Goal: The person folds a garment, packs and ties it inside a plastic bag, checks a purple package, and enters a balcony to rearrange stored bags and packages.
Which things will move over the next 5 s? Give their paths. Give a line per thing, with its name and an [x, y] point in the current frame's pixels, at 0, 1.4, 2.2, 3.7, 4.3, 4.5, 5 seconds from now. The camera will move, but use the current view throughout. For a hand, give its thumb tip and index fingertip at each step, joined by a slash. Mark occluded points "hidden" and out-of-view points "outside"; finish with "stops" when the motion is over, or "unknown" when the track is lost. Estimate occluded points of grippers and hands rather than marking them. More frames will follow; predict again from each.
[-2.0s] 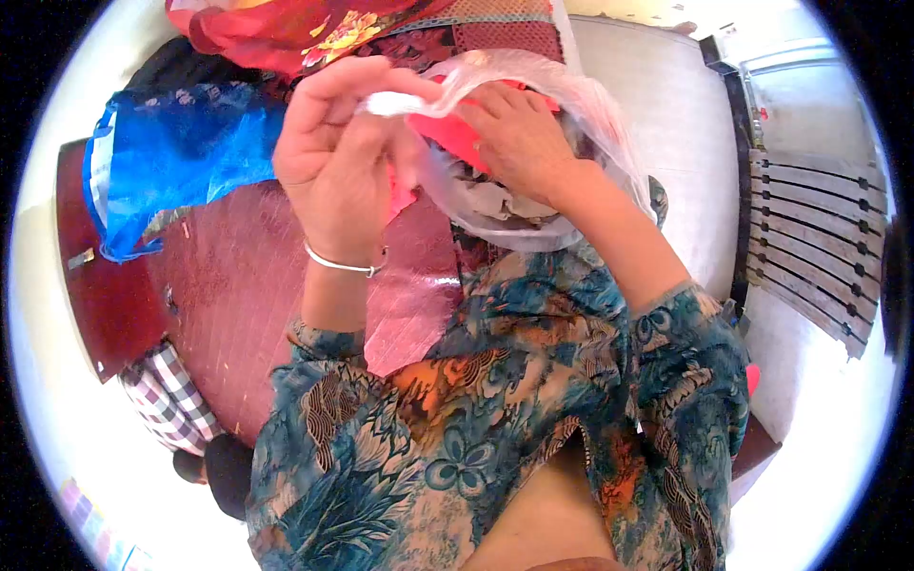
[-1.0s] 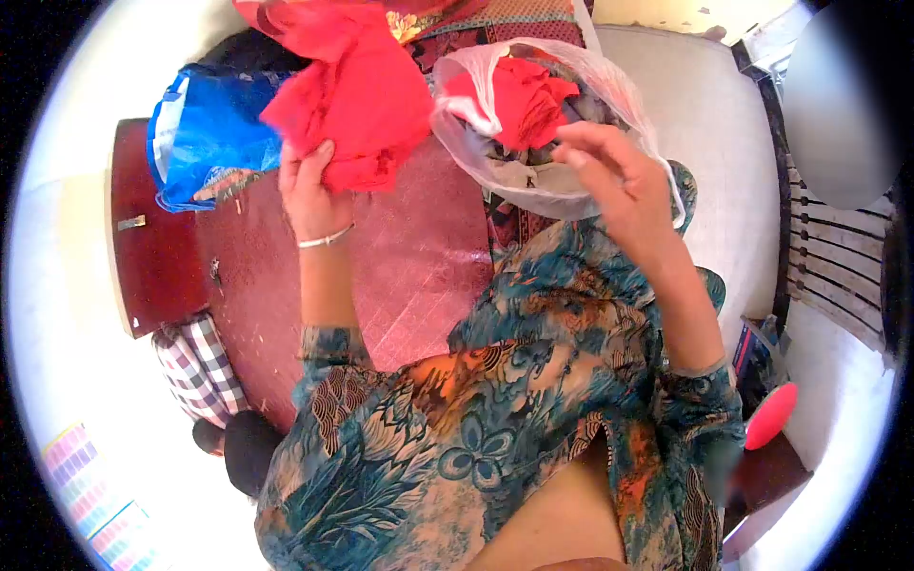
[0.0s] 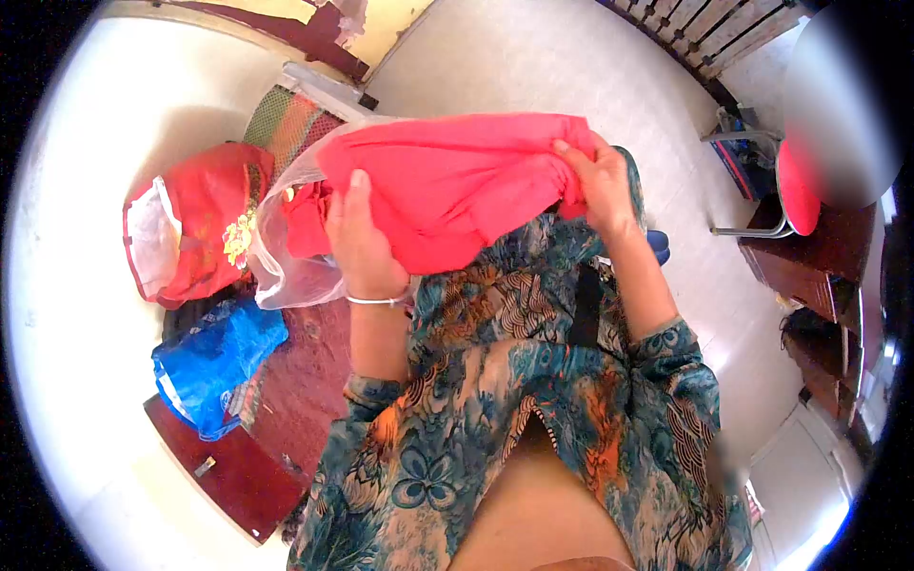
red garment: [450, 183] [446, 210] [455, 210] [506, 227] [530, 229] [526, 227] [521, 226]
left hand: [362, 175]/[372, 154] [379, 224]/[371, 196] [380, 237]/[370, 203] [434, 282]/[444, 258] [493, 242]/[502, 221] [492, 248]/[506, 226] [496, 274]/[510, 235]
right hand: [555, 146]/[555, 133] [498, 149]/[493, 128] [504, 167]/[495, 149] [598, 253]/[590, 244] [610, 256]/[608, 247] [600, 256]/[598, 234] [609, 269]/[604, 258]

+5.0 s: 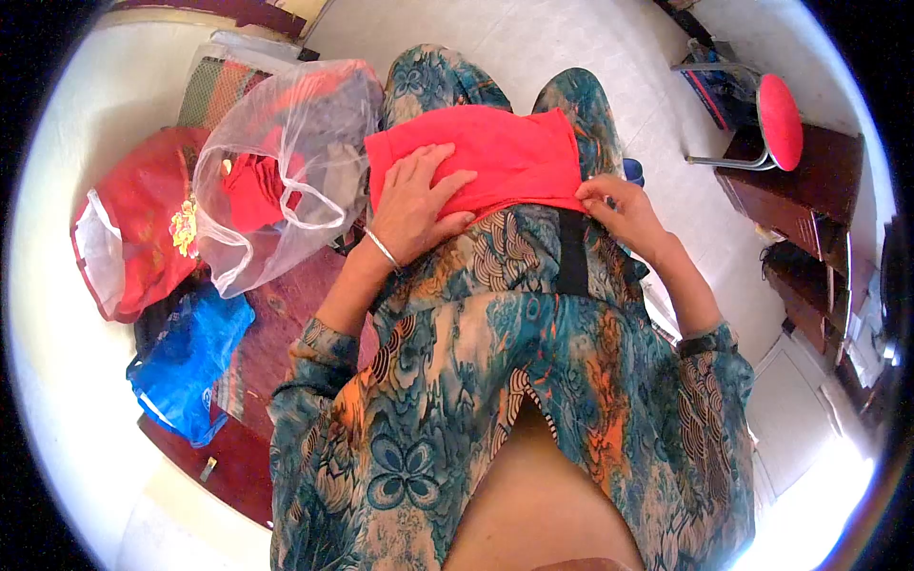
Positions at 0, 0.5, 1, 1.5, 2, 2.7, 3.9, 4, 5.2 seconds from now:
red garment: [483, 160] [479, 162] [490, 121] [438, 34] [420, 108] [426, 121] [421, 130] [425, 128] [382, 2]
left hand: [460, 217]/[471, 171] [449, 234]/[465, 183] [385, 154]/[391, 127] [314, 58]/[319, 30] [396, 178]/[371, 142] [397, 190]/[399, 169] [374, 174]/[369, 139] [376, 178]/[369, 141] [273, 47]/[274, 12]
right hand: [590, 202]/[583, 189] [572, 206]/[570, 190] [603, 95]/[594, 83] [561, 89]/[549, 69] [416, 218]/[405, 206] [519, 136]/[513, 123] [481, 111]/[487, 114] [490, 107]/[496, 110] outside

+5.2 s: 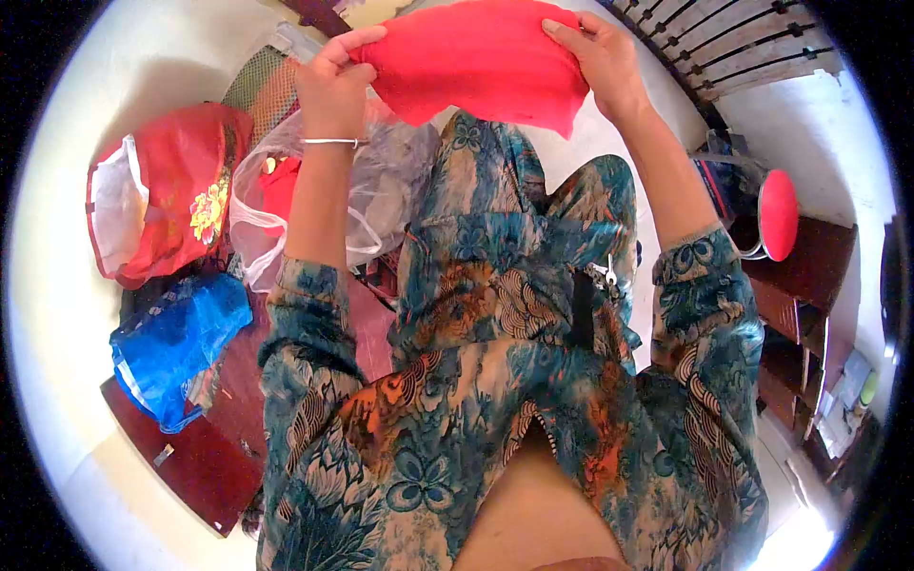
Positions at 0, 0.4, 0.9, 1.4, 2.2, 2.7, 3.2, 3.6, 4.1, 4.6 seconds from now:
red garment: [478, 64] [458, 88] [453, 68] [464, 180] [488, 184] [489, 184] [443, 177] [452, 181] [513, 242] [410, 176]
left hand: [371, 70]/[382, 36] [371, 102]/[380, 64] [358, 100]/[369, 73] [416, 222]/[421, 215] [480, 202]/[481, 161] [474, 212]/[476, 169] [435, 193]/[411, 169] [448, 211]/[421, 171] [492, 245]/[500, 222] [271, 245]/[254, 230]
right hand: [548, 30]/[547, 28] [539, 66]/[536, 58] [541, 75]/[539, 70] [523, 191]/[523, 189] [524, 175]/[529, 158] [498, 184]/[516, 148] [450, 193]/[443, 156] [481, 189]/[467, 146] [513, 243]/[473, 203] [415, 175]/[406, 141]

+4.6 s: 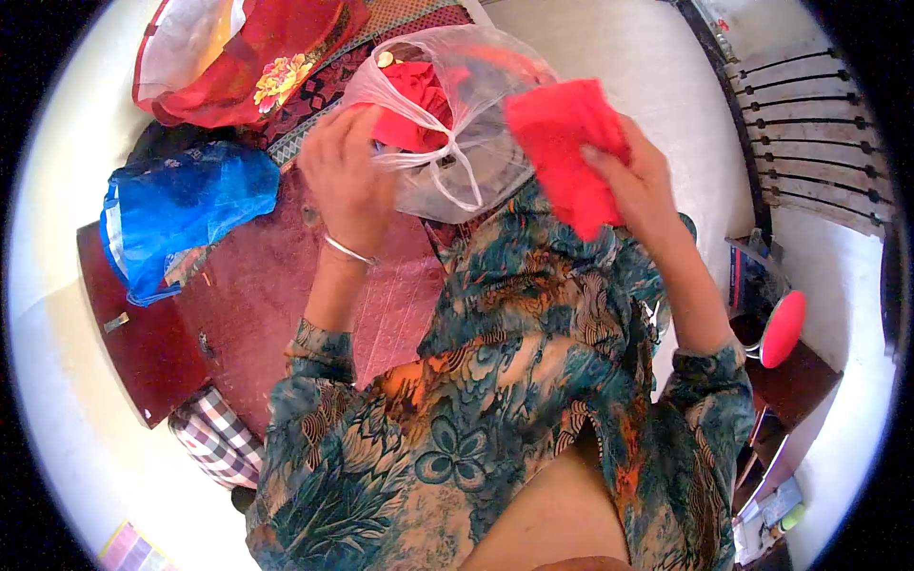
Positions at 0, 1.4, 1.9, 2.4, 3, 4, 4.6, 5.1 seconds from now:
red garment: [568, 150] [524, 120] [524, 120] [524, 120] hidden hidden hidden hidden
translucent plastic bag of clothes: [446, 123] [515, 132] [569, 131] [608, 128] [595, 125] [580, 116] [541, 112] [512, 114]
left hand: [379, 139]/[372, 112] [429, 139]/[439, 87] [589, 119]/[604, 114] [688, 173]/[684, 136] [633, 119]/[628, 114] [591, 162]/[615, 141] [576, 90]/[555, 73] [430, 142]/[406, 157]
right hand: [579, 153]/[579, 116] [605, 171]/[606, 152] [697, 177]/[718, 146] [708, 235]/[700, 219] [672, 190]/[686, 146] [647, 144]/[642, 112] [640, 97]/[626, 77] [634, 100]/[637, 103]

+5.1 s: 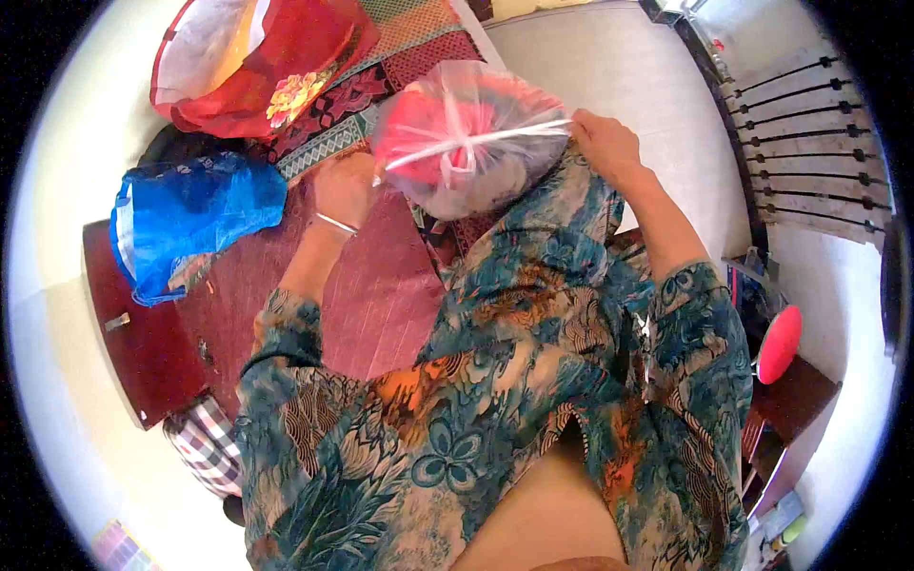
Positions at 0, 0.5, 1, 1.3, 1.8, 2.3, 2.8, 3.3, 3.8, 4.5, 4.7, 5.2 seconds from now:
translucent plastic bag of clothes: [468, 140] [470, 134] [474, 131] [470, 133] [447, 127] [440, 134] [450, 138] [449, 117] [230, 101] [162, 136] [162, 136] hidden
left hand: [384, 162]/[368, 173] [457, 124]/[464, 113] [490, 137]/[483, 128] [480, 135]/[472, 130] [475, 133]/[469, 125] [449, 140]/[450, 125] [442, 177]/[430, 135] [420, 95]/[415, 81] [104, 177]/[97, 178] [147, 177]/[148, 177] [135, 165]/[134, 165] [448, 195]/[452, 178]
right hand: [569, 126]/[575, 129] [544, 98]/[534, 86] [505, 122]/[496, 113] [516, 148]/[517, 147] [482, 122]/[466, 108] [481, 106]/[464, 99] [505, 126]/[492, 116] [550, 142]/[538, 109] [549, 176]/[533, 147] [539, 175]/[526, 163] [540, 176]/[528, 164] [539, 202]/[534, 194]

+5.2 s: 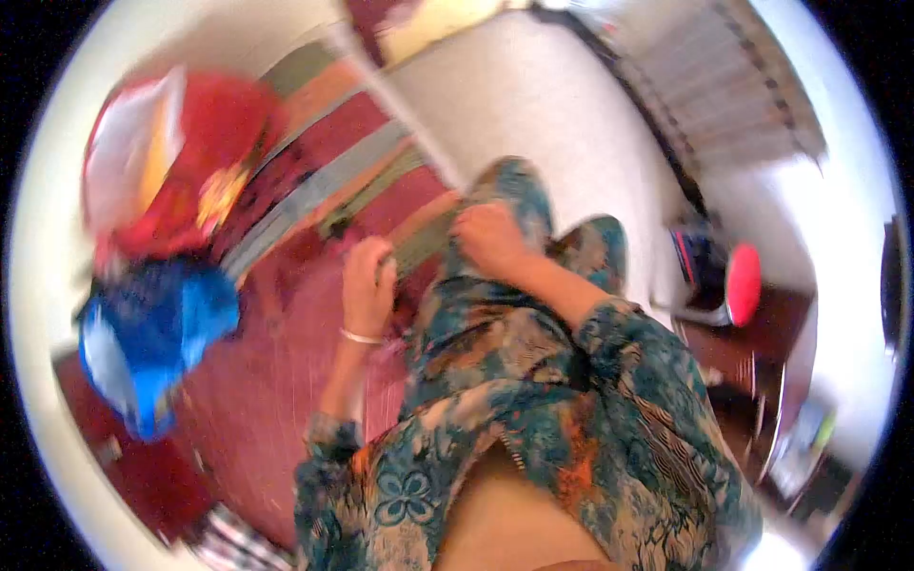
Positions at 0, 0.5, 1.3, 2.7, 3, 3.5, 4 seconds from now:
left hand: [389, 263]/[388, 247] [499, 249]/[512, 215] [527, 238]/[539, 195] [645, 235]/[636, 239] [698, 291]/[689, 285] [705, 335]/[696, 333] [727, 379]/[720, 374]
right hand: [470, 242]/[462, 236] [611, 295]/[623, 275] [616, 280]/[622, 260] [635, 314]/[626, 313] [654, 349]/[645, 348] [643, 381]/[633, 377] [673, 407]/[667, 405]

